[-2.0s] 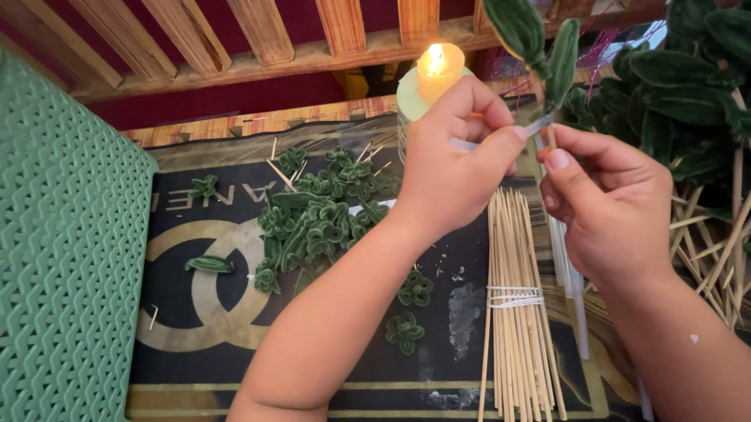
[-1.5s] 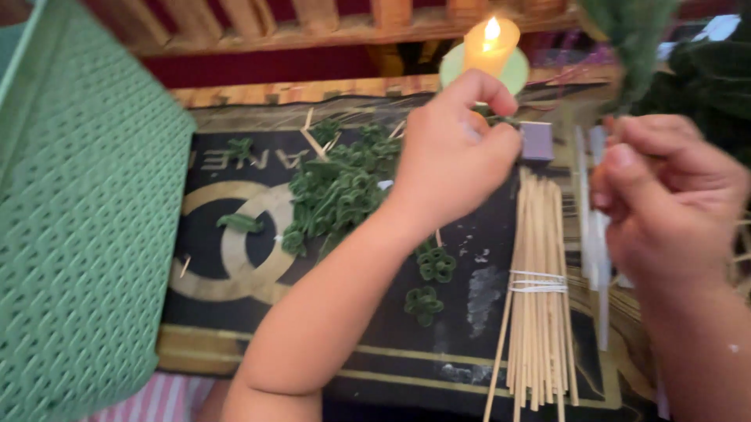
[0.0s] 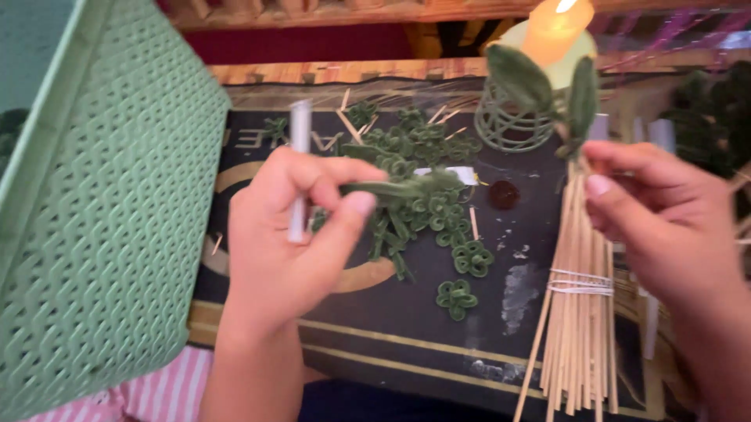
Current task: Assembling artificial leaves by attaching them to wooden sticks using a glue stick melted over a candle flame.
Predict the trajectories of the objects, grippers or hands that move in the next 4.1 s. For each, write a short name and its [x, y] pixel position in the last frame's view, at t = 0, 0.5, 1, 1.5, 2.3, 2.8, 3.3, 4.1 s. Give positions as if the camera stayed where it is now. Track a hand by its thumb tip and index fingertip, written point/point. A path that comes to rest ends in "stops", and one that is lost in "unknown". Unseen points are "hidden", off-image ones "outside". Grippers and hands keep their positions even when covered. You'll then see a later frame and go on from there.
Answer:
translucent glue stick: [299, 171] [443, 147] [459, 159] [461, 181] [458, 172] [467, 172] [464, 170] [460, 171]
wooden stick with green leaves: [573, 158] [565, 181] [573, 194] [590, 186] [581, 192] [595, 192] [586, 194] [595, 195]
green fuzzy leaf: [393, 190] [527, 181] [539, 188] [549, 193] [546, 195] stops
left hand: [364, 196]/[335, 209] [508, 183]/[460, 156] [521, 182]/[471, 166] [533, 196]/[480, 184] [528, 192]/[474, 180] [533, 199]/[483, 188] [529, 194]/[479, 184] [525, 191]/[474, 179]
right hand: [591, 181]/[590, 149] [578, 203]/[566, 183] [574, 192]/[585, 200] [601, 183]/[618, 178] [578, 195]/[573, 183] [591, 202]/[616, 177] [584, 194]/[588, 192] [591, 200]/[606, 193]

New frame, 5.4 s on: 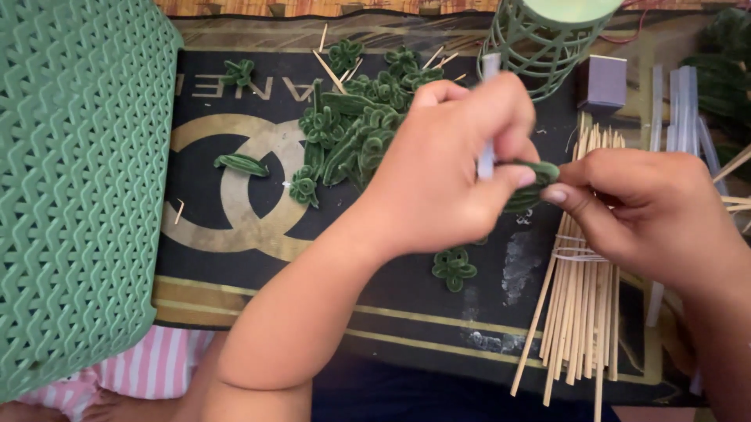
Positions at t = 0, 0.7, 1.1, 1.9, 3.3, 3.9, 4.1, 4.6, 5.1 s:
translucent glue stick: [488, 120] [449, 102] [500, 147] [366, 22] outside stops
wooden stick with green leaves: [556, 178] [611, 141] [615, 125] [633, 122] [747, 19] [740, 22] [740, 21] [736, 23] [733, 25]
green fuzzy leaf: [526, 188] [562, 143] [585, 152] [586, 126] outside outside outside outside outside
left hand: [520, 181]/[506, 149] [538, 120]/[471, 118] [559, 165]/[519, 167] [402, 16]/[404, 29] outside outside outside stops
right hand: [551, 194]/[558, 198] [614, 138]/[621, 153] [620, 126]/[624, 140] [627, 121]/[640, 135] [724, 82]/[729, 37] [712, 86]/[722, 42] [712, 85]/[723, 41] [710, 87]/[719, 42] [707, 88]/[716, 45]

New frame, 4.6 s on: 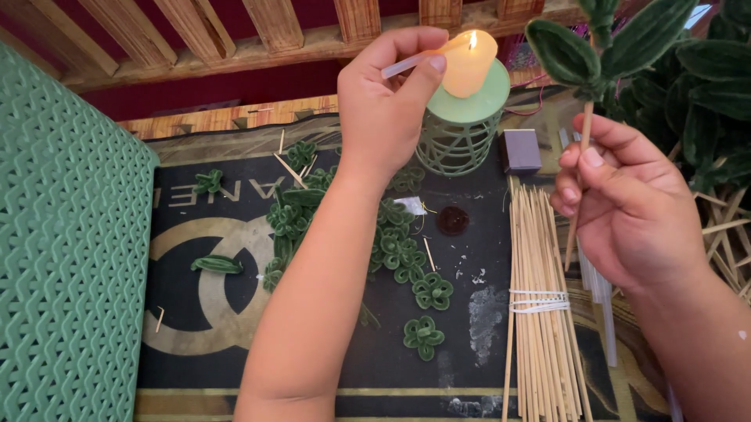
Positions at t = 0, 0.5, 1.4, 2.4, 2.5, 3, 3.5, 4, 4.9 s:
translucent glue stick: [421, 59] [422, 58] [420, 57] [419, 57] [420, 56] [526, 121] [575, 116] [548, 140] [541, 169]
wooden stick with green leaves: [588, 110] [586, 112] [585, 112] [584, 111] [584, 111] [600, 94] [579, 104] [569, 108] [565, 113]
green fuzzy leaf: [562, 52] [561, 55] [559, 54] [557, 53] [556, 53] [577, 31] [542, 47] [526, 58] [521, 62]
left hand: [438, 59]/[443, 40] [438, 59]/[443, 40] [438, 54]/[442, 38] [439, 51]/[441, 39] [439, 49]/[442, 38] [560, 120]/[559, 112] [574, 128]/[577, 138] [573, 139]/[573, 144] [542, 146]/[558, 134]
right hand: [586, 157]/[582, 124] [584, 159]/[580, 126] [583, 158]/[578, 126] [580, 159]/[578, 126] [582, 157]/[578, 126] [595, 149]/[603, 136] [578, 159]/[587, 141] [573, 163]/[582, 145] [573, 166]/[578, 150]

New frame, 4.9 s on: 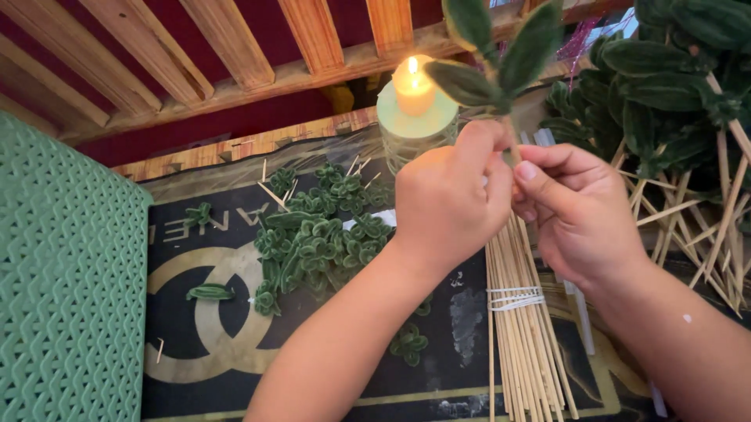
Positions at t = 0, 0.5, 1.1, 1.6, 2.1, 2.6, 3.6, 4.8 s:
translucent glue stick: [486, 178] [178, 210] [239, 278] [157, 257] [369, 203] [374, 197] [380, 206] [386, 214]
wooden stick with green leaves: [508, 123] [524, 115] [507, 133] [461, 166] [434, 241] [444, 245] [449, 260] [458, 254]
green fuzzy leaf: [461, 82] [484, 64] [469, 90] [416, 144] hidden hidden hidden hidden
green fuzzy leaf: hidden hidden hidden [236, 262] [402, 249] [416, 241] [410, 261] [413, 264]
left hand: [484, 157]/[495, 145] [206, 246]/[250, 183] [279, 297]/[265, 292] [229, 267]/[197, 277] [382, 238]/[379, 252] [391, 226]/[388, 240] [380, 251]/[392, 243] [377, 266]/[392, 264]
right hand: [523, 171]/[526, 156] [530, 168]/[538, 152] [519, 181]/[523, 168] [487, 209]/[474, 193] [459, 250]/[443, 242] [460, 251]/[446, 244] [454, 264]/[460, 254] [456, 262]/[470, 253]

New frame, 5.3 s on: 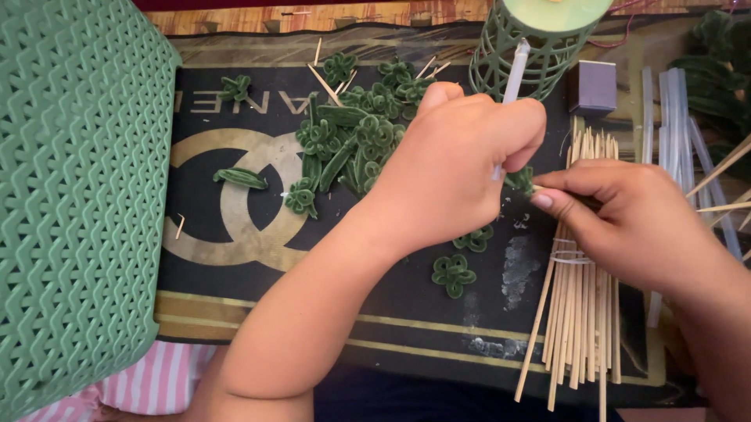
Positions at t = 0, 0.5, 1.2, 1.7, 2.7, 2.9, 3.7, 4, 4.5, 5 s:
translucent glue stick: [509, 103] [508, 103] [489, 96] [484, 92] [502, 102] [502, 100] [503, 93] [411, 79] outside outside
wooden stick with green leaves: [534, 188] [534, 186] [530, 189] [524, 186] [535, 194] [533, 194] [526, 199] [557, 167] [667, 68] [708, 49]
green fuzzy leaf: [519, 177] [517, 175] [509, 171] [505, 170] [515, 184] [515, 183] [515, 179] [556, 125] [737, 14] outside
left hand: [467, 170]/[503, 165] [466, 167]/[501, 164] [481, 150]/[493, 143] [480, 150]/[484, 140] [489, 164]/[503, 153] [483, 164]/[503, 151] [496, 149]/[499, 141] [488, 46]/[456, 50] outside outside
right hand: [538, 199]/[528, 188] [541, 204]/[519, 197] [535, 204]/[519, 183] [539, 201]/[526, 198] [540, 197]/[533, 217] [538, 202]/[526, 215] [529, 215]/[528, 205] [558, 180]/[559, 182] [659, 87]/[651, 97] [699, 76]/[670, 55]

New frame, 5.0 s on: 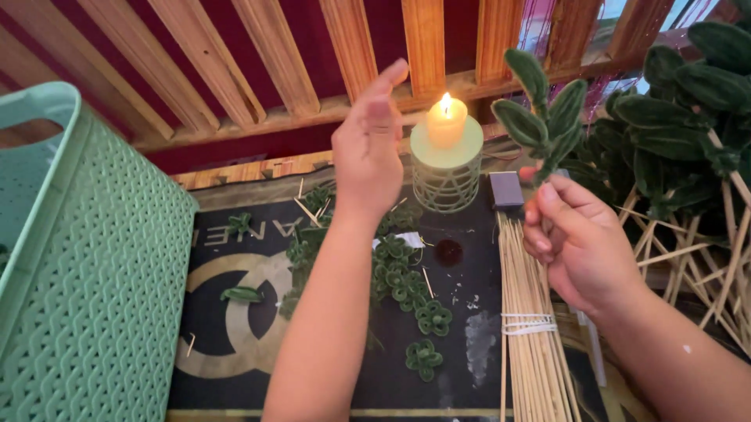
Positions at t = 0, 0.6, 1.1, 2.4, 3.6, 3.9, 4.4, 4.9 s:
translucent glue stick: [369, 147] [403, 124] [407, 125] [406, 127] [403, 128] [402, 127] [475, 173] [507, 181]
wooden stick with green leaves: [543, 173] [529, 181] stops
green fuzzy leaf: [520, 123] [502, 131] [502, 130] [499, 132] [499, 133] [501, 132] [512, 119] [496, 124]
left hand: [376, 99]/[402, 124] [423, 123]/[418, 121] [422, 124]/[420, 118] [423, 127]/[423, 119] [420, 128]/[420, 121] [419, 128]/[419, 122] [481, 174]/[495, 156] [506, 193]/[512, 196]
right hand: [544, 190]/[524, 178] [526, 202]/[515, 189] [525, 202]/[511, 186] [524, 202]/[510, 189] [523, 204]/[516, 199] [524, 204]/[516, 196] [531, 200]/[530, 189] [527, 204]/[525, 189]

